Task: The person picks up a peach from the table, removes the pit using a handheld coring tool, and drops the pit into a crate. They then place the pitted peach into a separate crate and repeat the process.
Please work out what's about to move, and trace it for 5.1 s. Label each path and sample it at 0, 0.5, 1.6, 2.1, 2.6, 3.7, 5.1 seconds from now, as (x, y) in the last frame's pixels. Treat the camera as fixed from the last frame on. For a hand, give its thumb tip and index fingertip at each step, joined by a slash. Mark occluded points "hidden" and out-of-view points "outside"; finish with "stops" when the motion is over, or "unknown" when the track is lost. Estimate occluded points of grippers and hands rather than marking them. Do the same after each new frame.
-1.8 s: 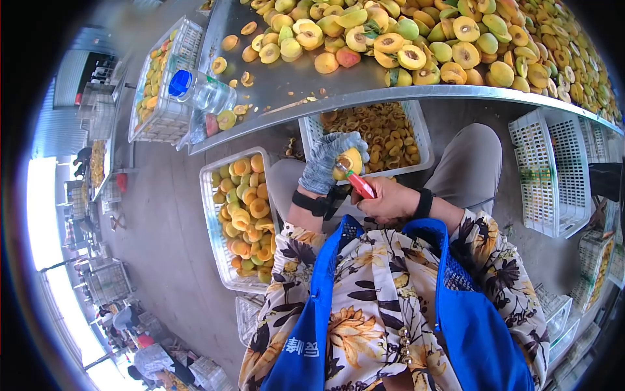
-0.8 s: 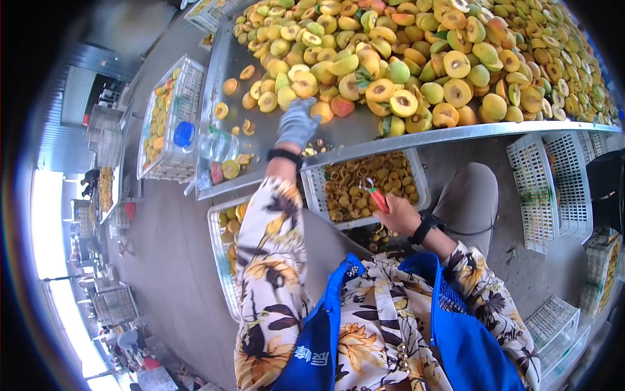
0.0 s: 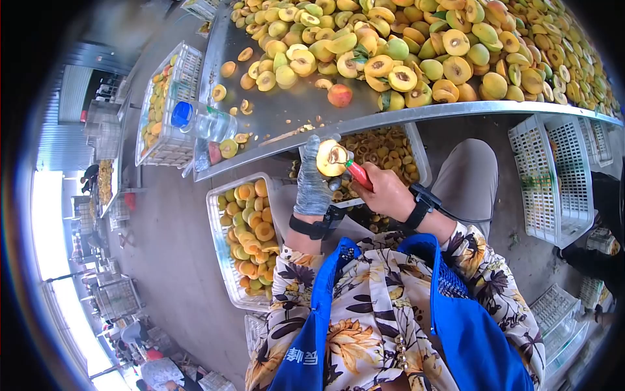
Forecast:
red-handled coring tool: (357, 173) (378, 145) (358, 193) (369, 159) (353, 188) (356, 206) (373, 171)
orange-yellow peach half: (331, 157) (352, 159) (339, 178) (346, 161) (340, 170) (345, 188) hidden
left hand: (312, 138)/(338, 144) (320, 152)/(346, 148) (323, 146)/(338, 150) (330, 159)/(349, 163) (324, 154)/(330, 148) (336, 160)/(347, 167) (243, 224)/(237, 221)
right hand: (358, 186)/(363, 175) (358, 164)/(365, 160) (356, 205)/(360, 190) (351, 164)/(352, 168) (350, 201)/(360, 192) (356, 231)/(353, 227) (369, 185)/(381, 174)

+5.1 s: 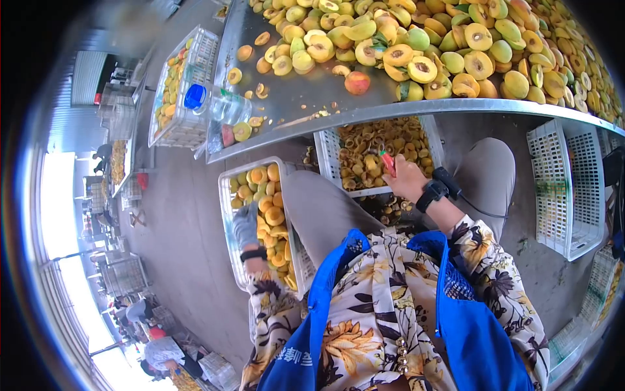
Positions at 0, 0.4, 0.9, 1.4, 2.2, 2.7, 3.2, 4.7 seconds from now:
red-handled coring tool: (388, 162) (387, 166) (380, 157) (372, 172) (361, 196) (359, 175) (380, 154) (380, 161)
red-blushed peach half: (357, 82) (359, 82) (333, 121) (350, 154) (348, 178) (317, 161) hidden hidden
yellow-green peach half with leaf: (367, 53) (367, 53) (367, 53) (367, 53) (367, 53) (367, 53) (367, 53) (358, 146)
left hand: (253, 208)/(247, 205) (360, 78)/(346, 68) (304, 102)/(337, 106) (337, 137)/(348, 127) (349, 153)/(356, 156) (301, 144)/(315, 147) (268, 140)/(257, 132) (340, 135)/(349, 129)
right hand: (382, 176)/(396, 166) (381, 180)/(395, 173) (372, 169)/(385, 158) (367, 186)/(379, 178) (364, 212)/(363, 209) (357, 199)/(351, 196) (377, 166)/(386, 162) (370, 174)/(387, 150)

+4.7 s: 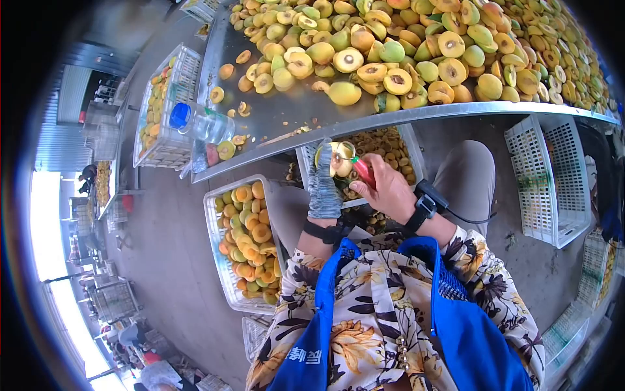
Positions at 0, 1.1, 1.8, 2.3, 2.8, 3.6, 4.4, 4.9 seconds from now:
red-handled coring tool: (362, 170) (352, 199) (348, 205) (340, 207) (362, 179) (376, 169) (395, 140) (359, 163)
yellow-green peach half with leaf: (340, 158) (336, 183) (337, 189) (335, 182) (251, 233) hidden hidden hidden
large yellow peach half: (344, 93) (344, 93) (344, 93) (344, 93) (344, 93) (344, 93) (361, 123) (331, 163)
left hand: (323, 148)/(330, 142) (328, 162)/(337, 159) (335, 169)/(342, 165) (332, 168)/(331, 163) (238, 232)/(241, 226) (230, 233)/(222, 232) (373, 145)/(351, 94) (307, 152)/(326, 147)
right hand: (354, 184)/(368, 160) (356, 210)/(357, 203) (349, 230)/(343, 223) (339, 227)/(333, 222) (357, 194)/(357, 194) (376, 178)/(382, 167) (381, 150)/(386, 141) (348, 174)/(359, 156)

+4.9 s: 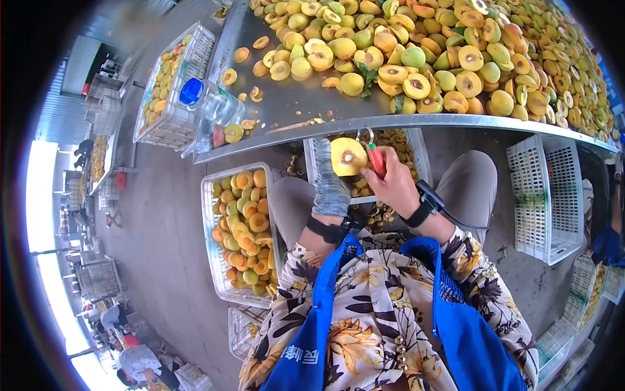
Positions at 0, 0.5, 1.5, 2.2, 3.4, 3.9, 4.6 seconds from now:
red-handled coring tool: (376, 159) (373, 182) (352, 201) (354, 179) (392, 147) (382, 148) (368, 183)
large yellow peach half: (348, 156) (361, 157) (349, 178) (320, 165) hidden hidden hidden
greenish peach half with leaves: (352, 84) (352, 84) (352, 84) (352, 84) (340, 96) (360, 161) (358, 165)
left hand: (322, 143)/(341, 140) (344, 147)/(346, 133) (341, 154)/(353, 152) (304, 148)/(318, 149) (342, 104)/(341, 87) (345, 146)/(359, 147) (349, 152)/(340, 138)
right hand: (365, 169)/(376, 153) (368, 194)/(376, 184) (348, 223)/(343, 218) (349, 202)/(343, 194) (380, 155)/(378, 151) (367, 161)/(371, 149) (365, 195)/(375, 188)

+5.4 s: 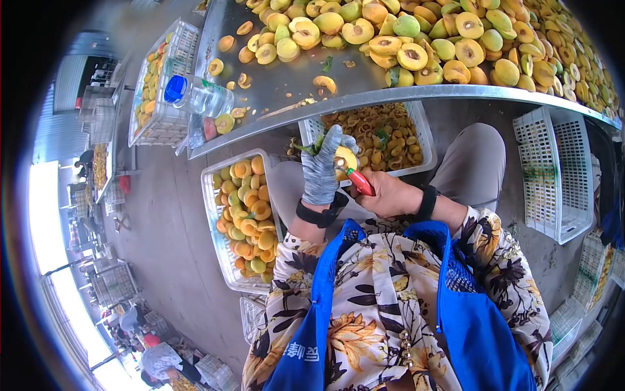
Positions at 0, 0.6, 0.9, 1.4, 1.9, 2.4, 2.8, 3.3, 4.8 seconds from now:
red-handled coring tool: (358, 181) (354, 184) (354, 183) (355, 150) (401, 128) (387, 115) (370, 44) (352, 141) (362, 169)
greenish peach half with leaves: (345, 161) (342, 163) (322, 152) (339, 151) (380, 123) (273, 203) hidden hidden hidden
yellow peach half with dark pit: (385, 45) (385, 45) (385, 45) (385, 45) (385, 45) (385, 45) (365, 77) (340, 120) (344, 149)
left hand: (338, 134)/(340, 132) (332, 131)/(343, 138) (306, 130)/(326, 135) (311, 137)/(330, 131) (342, 127)/(339, 123) (268, 196)/(267, 190) (259, 218)/(257, 214) (324, 116)/(346, 108) (311, 129)/(331, 124)
right hand: (359, 197)/(356, 189) (355, 210)/(346, 206) (353, 206)/(344, 199) (349, 170)/(350, 141) (380, 141)/(386, 126) (379, 124)/(384, 102) (375, 53)/(385, 41) (351, 140)/(348, 111) (362, 181)/(370, 172)

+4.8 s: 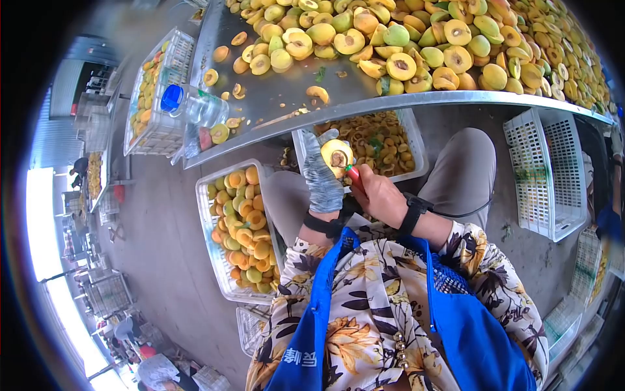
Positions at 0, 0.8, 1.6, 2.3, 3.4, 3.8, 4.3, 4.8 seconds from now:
red-handled coring tool: (354, 176) (346, 183) (339, 190) (362, 165) (416, 140) (427, 116) (373, 145) (371, 163)
yellow peach half with dark pit: (337, 157) (336, 160) (334, 166) (259, 213) hidden hidden hidden hidden
yellow peach half: (372, 68) (372, 68) (372, 68) (372, 68) (374, 71) (375, 72) (345, 140) (354, 145)
left hand: (304, 138)/(324, 132) (323, 135)/(335, 136) (318, 143)/(332, 147) (252, 204)/(246, 198) (374, 62)/(363, 60) (376, 76)/(362, 59) (312, 125)/(334, 120) (335, 132)/(334, 119)
right hand: (355, 187)/(363, 179) (349, 197)/(349, 188) (342, 214)/(334, 211) (364, 175)/(371, 168) (405, 147)/(409, 138) (407, 125)/(418, 108) (362, 159)/(372, 135) (365, 176)/(374, 162)

